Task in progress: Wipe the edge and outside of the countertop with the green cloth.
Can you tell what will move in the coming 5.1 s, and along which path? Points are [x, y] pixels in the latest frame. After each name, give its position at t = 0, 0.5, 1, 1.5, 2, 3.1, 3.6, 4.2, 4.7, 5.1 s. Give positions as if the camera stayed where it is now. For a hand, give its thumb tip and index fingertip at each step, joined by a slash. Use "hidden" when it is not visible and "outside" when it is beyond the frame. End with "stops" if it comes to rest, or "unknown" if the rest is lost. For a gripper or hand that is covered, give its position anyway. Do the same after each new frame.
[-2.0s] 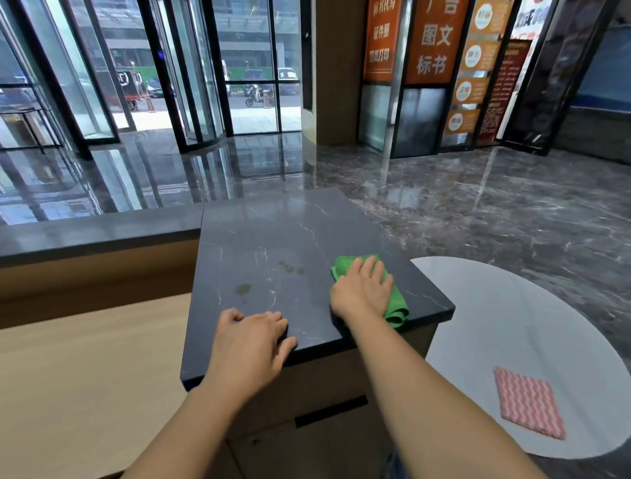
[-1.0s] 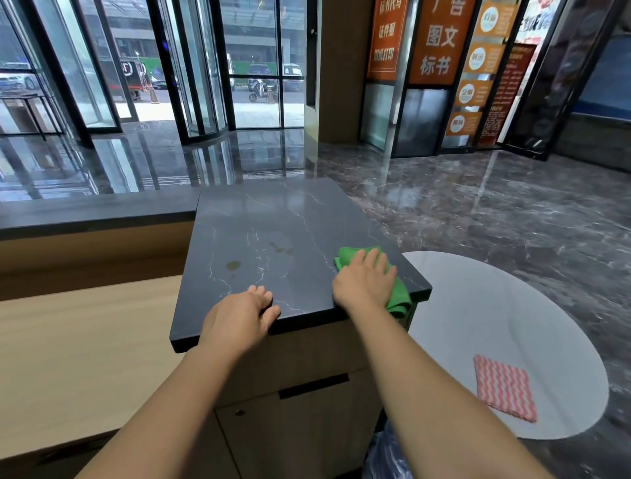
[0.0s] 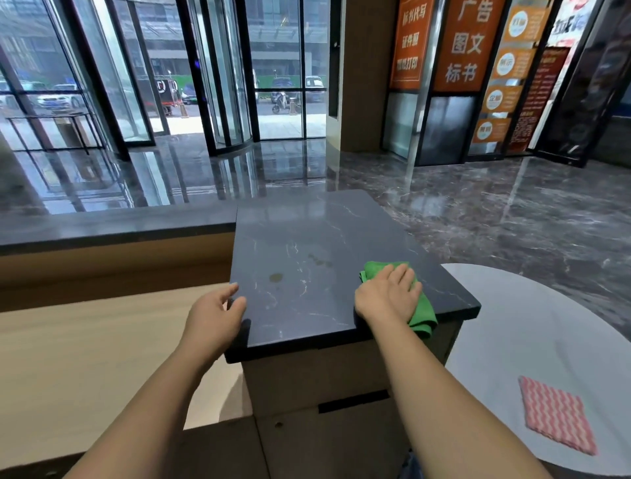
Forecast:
green cloth: [399, 294] [315, 267] [363, 246] [256, 241] [324, 229] [329, 235] [245, 262] [350, 261] [261, 290] [297, 290]
left hand: [243, 294]/[237, 278] [226, 287]/[246, 286] [225, 264]/[229, 259] [223, 259]/[230, 254] [225, 251]/[232, 250] [197, 249]/[223, 263] [189, 266]/[223, 278] [183, 288]/[215, 302] [177, 292]/[213, 310] [179, 302]/[215, 317]
right hand: [375, 283]/[397, 263] [291, 263]/[300, 246] [344, 239]/[356, 228] [234, 239]/[241, 219] [307, 223]/[317, 213] [310, 232]/[317, 219] [219, 266]/[219, 247] [328, 260]/[333, 241] [228, 287]/[242, 260] [271, 285]/[279, 262]

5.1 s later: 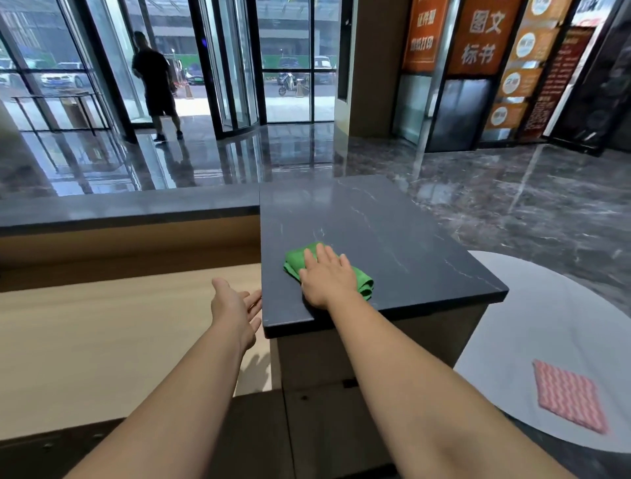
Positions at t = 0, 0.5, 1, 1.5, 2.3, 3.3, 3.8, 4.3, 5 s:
green cloth: [327, 272] [377, 282] [306, 296] [436, 283] [457, 298] [301, 314] [289, 324] [284, 302] [270, 272]
left hand: [218, 280]/[249, 295] [212, 291]/[248, 304] [218, 288]/[248, 300] [250, 272]/[270, 292] [351, 267]/[351, 290] [232, 270]/[255, 285] [227, 297]/[248, 308] [226, 272]/[256, 284] [215, 246]/[251, 250]
right hand: [303, 266]/[309, 244] [350, 274]/[367, 251] [282, 294]/[285, 267] [412, 275]/[418, 256] [439, 298]/[456, 277] [274, 322]/[296, 298] [238, 317]/[250, 299] [239, 285]/[248, 273] [239, 241]/[247, 236]

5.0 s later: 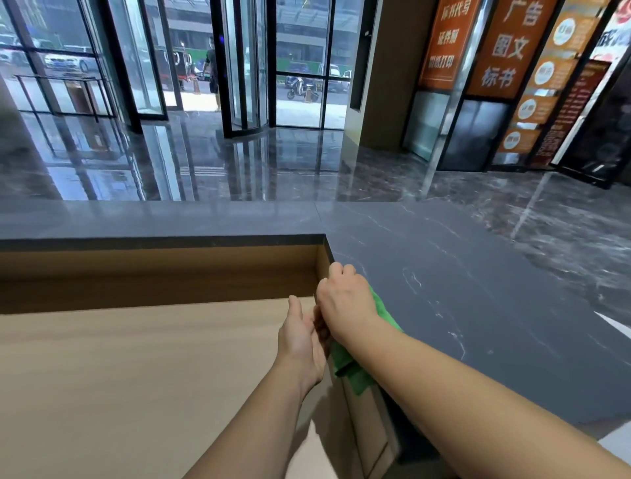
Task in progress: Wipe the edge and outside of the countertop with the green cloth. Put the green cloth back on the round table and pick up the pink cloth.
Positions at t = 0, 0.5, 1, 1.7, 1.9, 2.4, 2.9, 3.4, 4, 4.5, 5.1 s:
green cloth: [365, 336] [339, 274] [346, 279] [406, 412] [419, 436] [408, 464] [473, 430] [501, 434] outside outside outside
left hand: [292, 294]/[334, 300] [292, 252]/[321, 257] [292, 259]/[330, 268] [309, 365]/[371, 394] [315, 386]/[381, 424] [294, 377]/[361, 419] [356, 335]/[367, 368] [483, 366]/[482, 372] outside outside outside
right hand: [323, 290]/[329, 282] [316, 242]/[315, 236] [315, 266]/[320, 259] [363, 417]/[364, 374] [375, 445]/[372, 397] [390, 442]/[377, 405] [437, 391]/[410, 352] [490, 399]/[477, 324] outside outside outside

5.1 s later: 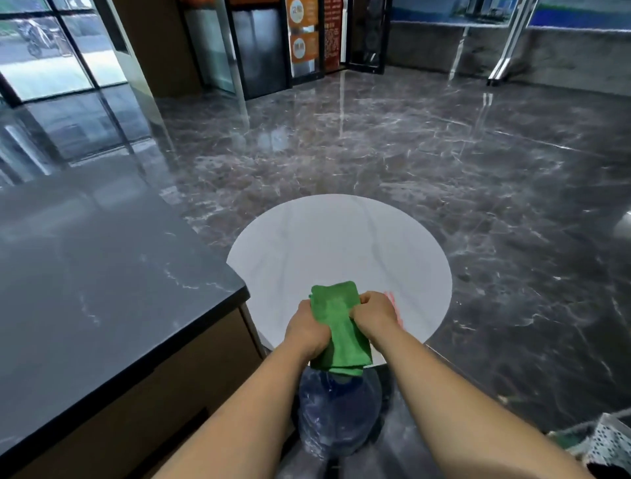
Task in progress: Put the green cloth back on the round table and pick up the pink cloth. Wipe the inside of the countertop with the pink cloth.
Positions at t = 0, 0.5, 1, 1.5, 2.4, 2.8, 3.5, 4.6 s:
green cloth: [338, 327] [321, 320] stops
pink zigzag-striped cloth: [393, 309] [393, 309] [377, 316] [372, 302] [285, 207] outside outside outside
left hand: [328, 322]/[331, 315] [316, 315]/[302, 298] [326, 324]/[324, 307] [342, 311]/[339, 300] [201, 232]/[197, 184] outside outside outside
right hand: [359, 313]/[350, 312] [331, 306]/[326, 304] [361, 316]/[370, 309] [373, 311]/[375, 311] [255, 165]/[284, 235] outside outside outside

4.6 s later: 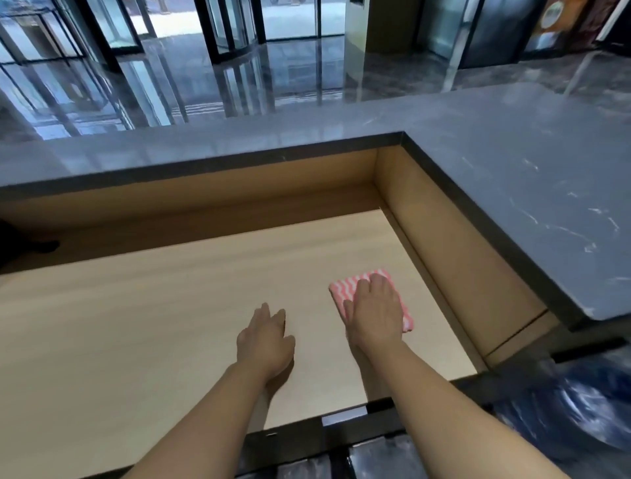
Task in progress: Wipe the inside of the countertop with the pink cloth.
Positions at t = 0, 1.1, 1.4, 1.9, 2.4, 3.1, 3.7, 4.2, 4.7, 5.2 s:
pink zigzag-striped cloth: [371, 301] [347, 364] [357, 335] [356, 302] [381, 266] [302, 258] [315, 242] [358, 214] [281, 221] [365, 197]
left hand: [286, 335]/[281, 331] [261, 374]/[275, 333] [262, 378]/[271, 351] [273, 353]/[263, 308] [291, 321]/[262, 270] [286, 316]/[257, 269] [284, 310]/[258, 270] [272, 287]/[242, 238] stops
right hand: [348, 304]/[358, 289] [310, 358]/[322, 322] [326, 340]/[321, 309] [327, 294]/[335, 268] [357, 262]/[349, 249] [279, 262]/[275, 245] [291, 238]/[297, 221] [339, 210]/[344, 216] [263, 224]/[267, 231] [347, 196]/[346, 183]

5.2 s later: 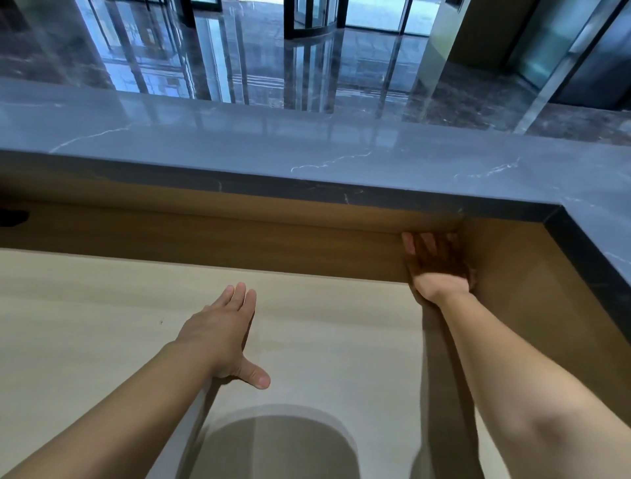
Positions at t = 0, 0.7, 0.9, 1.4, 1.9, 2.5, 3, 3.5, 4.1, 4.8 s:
pink zigzag-striped cloth: [438, 262] [261, 255] [334, 262] [169, 239] [268, 271] [87, 303] [309, 366] [40, 386] [269, 454] outside
left hand: [272, 381]/[254, 280] [229, 373]/[230, 281] [152, 363]/[150, 272] [60, 357]/[72, 270] [59, 359]/[74, 274] outside/[17, 316] outside/[25, 338] outside outside outside
right hand: [412, 254]/[414, 233] [247, 230]/[252, 220] [322, 247]/[334, 237] [140, 252]/[158, 232] [239, 262]/[259, 267] [43, 307]/[69, 270] [277, 338]/[302, 311] outside/[11, 347] [232, 436]/[261, 382] outside/[177, 440]

